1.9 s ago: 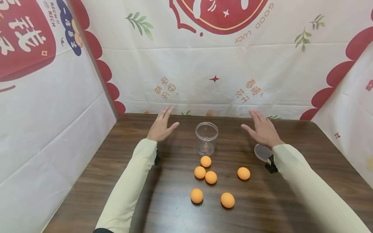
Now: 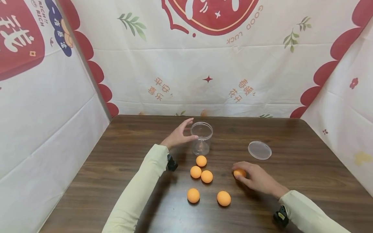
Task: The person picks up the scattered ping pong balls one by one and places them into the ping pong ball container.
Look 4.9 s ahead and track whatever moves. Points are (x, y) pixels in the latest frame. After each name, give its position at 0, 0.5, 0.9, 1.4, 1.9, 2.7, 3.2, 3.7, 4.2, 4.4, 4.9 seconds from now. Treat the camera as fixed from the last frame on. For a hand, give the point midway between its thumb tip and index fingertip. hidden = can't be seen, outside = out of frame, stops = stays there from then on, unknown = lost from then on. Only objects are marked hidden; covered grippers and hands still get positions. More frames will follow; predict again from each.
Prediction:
orange ping pong ball: (240, 173) (240, 175) (238, 176) (238, 176) (238, 177) (237, 169) (237, 160) (234, 155) (230, 147) (228, 143) (223, 135)
right hand: (240, 172) (239, 175) (236, 176) (235, 176) (235, 177) (235, 170) (235, 161) (233, 155) (228, 147) (227, 143) (222, 135)

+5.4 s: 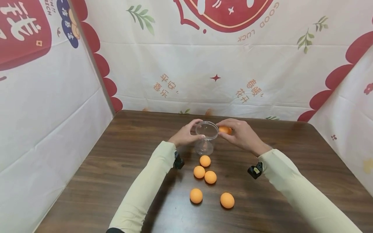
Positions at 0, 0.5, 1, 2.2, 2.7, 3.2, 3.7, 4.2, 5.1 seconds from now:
orange ping pong ball: (225, 130) (221, 128) (217, 130) (209, 140) (209, 147) stops
right hand: (223, 130) (221, 128) (215, 130) (212, 133) (214, 134) (219, 137) (223, 144) (224, 152) (224, 170)

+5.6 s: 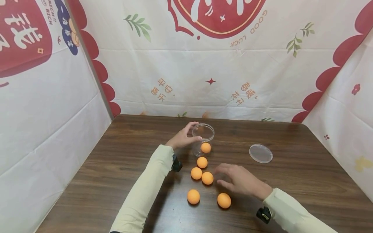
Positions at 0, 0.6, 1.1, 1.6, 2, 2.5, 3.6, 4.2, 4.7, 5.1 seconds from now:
orange ping pong ball: (224, 201) (224, 201) (225, 203) (229, 203) (232, 207) (232, 208) (228, 193) (225, 178) (225, 163) (224, 155)
right hand: (221, 178) (220, 189) (220, 195) (223, 202) (225, 210) (227, 213) (223, 197) (221, 183) (222, 167) (221, 158)

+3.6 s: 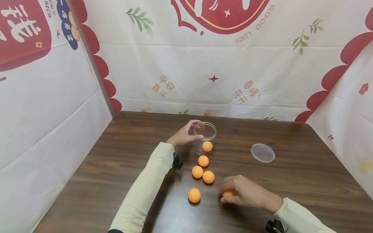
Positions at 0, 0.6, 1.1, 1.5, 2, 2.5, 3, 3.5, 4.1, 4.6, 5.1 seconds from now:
orange ping pong ball: (230, 194) (227, 178) (228, 163) (227, 154) (227, 143) (226, 131) (217, 127) (212, 127) (210, 128) stops
right hand: (225, 198) (223, 183) (224, 167) (223, 158) (224, 146) (222, 133) (215, 129) (210, 128) (208, 130) stops

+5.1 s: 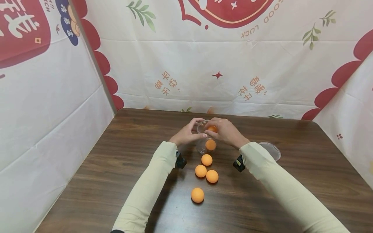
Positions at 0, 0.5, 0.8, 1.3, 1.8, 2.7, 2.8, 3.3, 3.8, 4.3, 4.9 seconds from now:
orange ping pong ball: (213, 129) (202, 141) stops
right hand: (211, 131) (212, 132) (213, 132) (216, 133) (220, 135) (223, 155) (224, 157) (222, 167) (220, 174) (218, 176) (216, 180)

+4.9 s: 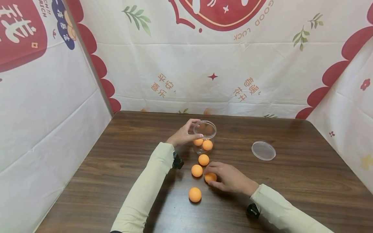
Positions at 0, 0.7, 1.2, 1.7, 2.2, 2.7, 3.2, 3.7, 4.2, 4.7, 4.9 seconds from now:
orange ping pong ball: (210, 177) (212, 180) (214, 179) (218, 172) (222, 153) (223, 141) (218, 129) (212, 128) (211, 129) (206, 131) (205, 136)
right hand: (212, 179) (211, 184) (213, 183) (216, 175) (220, 156) (221, 143) (217, 131) (211, 129) stops

